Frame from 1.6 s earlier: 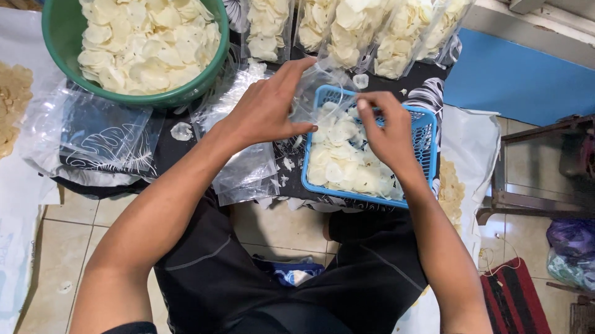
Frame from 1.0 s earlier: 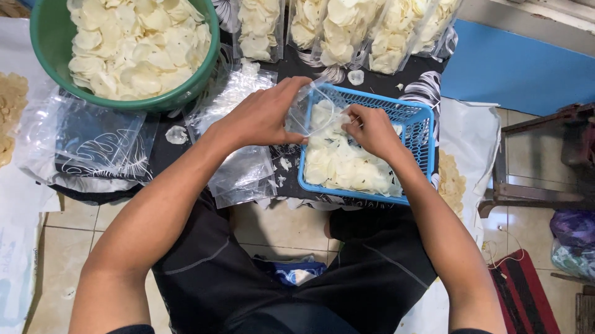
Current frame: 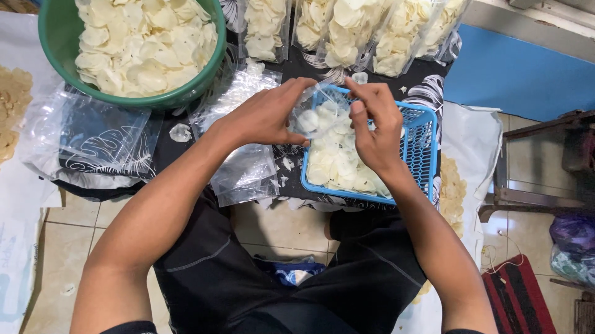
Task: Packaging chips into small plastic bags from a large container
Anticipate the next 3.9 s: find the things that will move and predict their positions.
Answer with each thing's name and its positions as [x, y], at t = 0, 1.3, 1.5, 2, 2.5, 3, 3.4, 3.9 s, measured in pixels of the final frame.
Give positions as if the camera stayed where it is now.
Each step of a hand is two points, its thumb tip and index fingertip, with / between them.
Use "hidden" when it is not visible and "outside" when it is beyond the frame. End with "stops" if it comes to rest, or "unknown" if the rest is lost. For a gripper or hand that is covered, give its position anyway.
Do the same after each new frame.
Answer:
few pale chips: hidden hidden [339, 136] [366, 92] hidden hidden hidden hidden
right hand: [358, 98]/[347, 77] [324, 150]/[323, 148] [333, 137]/[334, 137] [368, 87]/[368, 86] [348, 102]/[333, 101] [345, 181]/[337, 144] [341, 147]/[346, 143] [338, 133]/[335, 125]

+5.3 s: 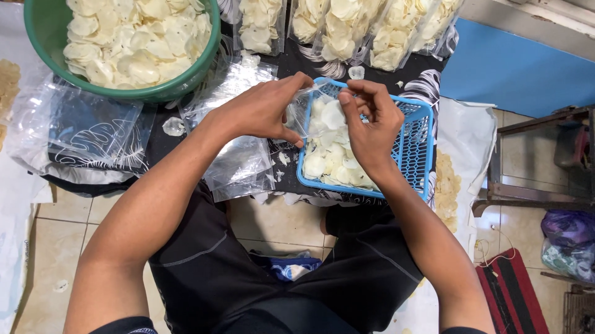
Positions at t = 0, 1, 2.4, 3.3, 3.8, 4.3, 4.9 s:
right hand: [345, 92]/[350, 84] [333, 118]/[335, 112] [362, 90]/[383, 81] [340, 133]/[341, 113] [344, 107]/[348, 96] [335, 114]/[347, 109] [351, 99]/[337, 78]

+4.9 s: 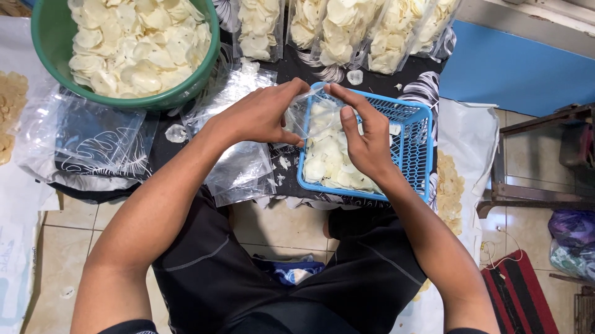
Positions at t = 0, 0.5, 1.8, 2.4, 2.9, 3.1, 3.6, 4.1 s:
clear plastic bag: [311, 112] [313, 96] [308, 110] stops
few pale chips: hidden hidden hidden hidden hidden [341, 110] [347, 99] hidden
left hand: [295, 144]/[300, 94] [298, 134]/[299, 79] [298, 140]/[303, 88] stops
right hand: [346, 105]/[332, 84] [351, 103]/[346, 97] [319, 150]/[318, 142] [329, 142]/[327, 136] [340, 124]/[339, 122] [347, 110]/[344, 104] [345, 99]/[344, 90] [362, 91]/[354, 81]

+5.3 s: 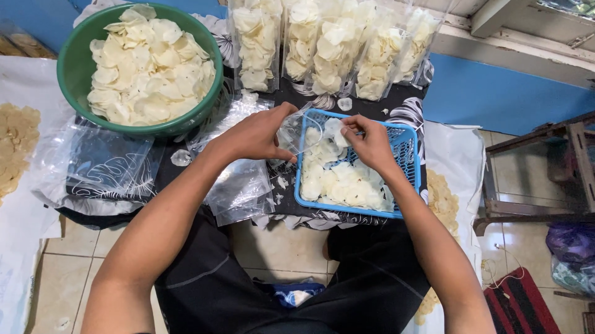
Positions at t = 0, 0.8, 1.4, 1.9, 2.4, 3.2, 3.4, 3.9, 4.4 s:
few pale chips: [337, 132] [319, 130] hidden hidden hidden hidden hidden hidden hidden
right hand: [344, 130]/[342, 121] [331, 118]/[324, 110] [317, 196]/[314, 162] [327, 160]/[332, 142] [337, 157]/[329, 147] [338, 162]/[335, 151] [333, 157]/[334, 155] [336, 126]/[333, 126] [338, 121]/[324, 119]

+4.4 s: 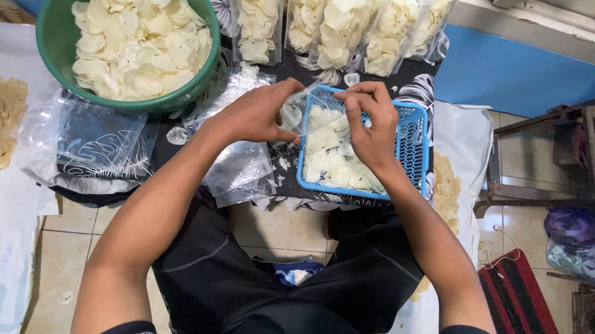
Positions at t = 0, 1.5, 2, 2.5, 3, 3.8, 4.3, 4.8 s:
clear plastic bag: [307, 109] [301, 119] [301, 124] [302, 124] [303, 124] [305, 117] [304, 125] [303, 125]
few pale chips: hidden [341, 104] [336, 93] [334, 96] hidden hidden hidden hidden
left hand: [293, 139]/[296, 90] [278, 129]/[284, 100] [284, 131]/[291, 100] [287, 133]/[295, 99] [286, 134]/[296, 98] [279, 131]/[288, 99] [282, 134]/[290, 104] [282, 134]/[288, 104]
right hand: [352, 95]/[336, 92] [348, 101]/[351, 92] [351, 95]/[356, 87] [353, 93]/[347, 87] [347, 101]/[341, 95] [345, 121]/[346, 111] [327, 139]/[326, 138] [332, 132]/[332, 124]

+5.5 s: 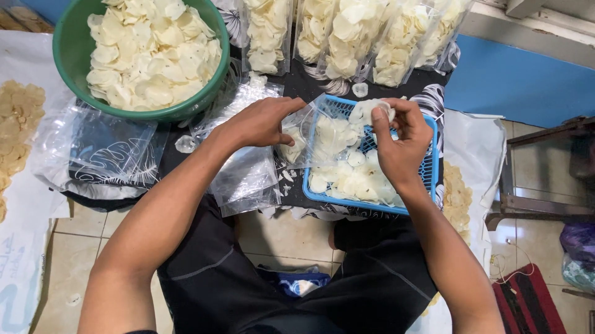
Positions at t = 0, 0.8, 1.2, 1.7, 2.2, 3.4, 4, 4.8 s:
right hand: [376, 108]/[380, 103] [334, 128]/[340, 114] [370, 142]/[379, 127] [365, 187]/[377, 161] [357, 148]/[353, 132] [342, 152]/[346, 138] [341, 136]/[342, 136] [343, 108]/[342, 108]

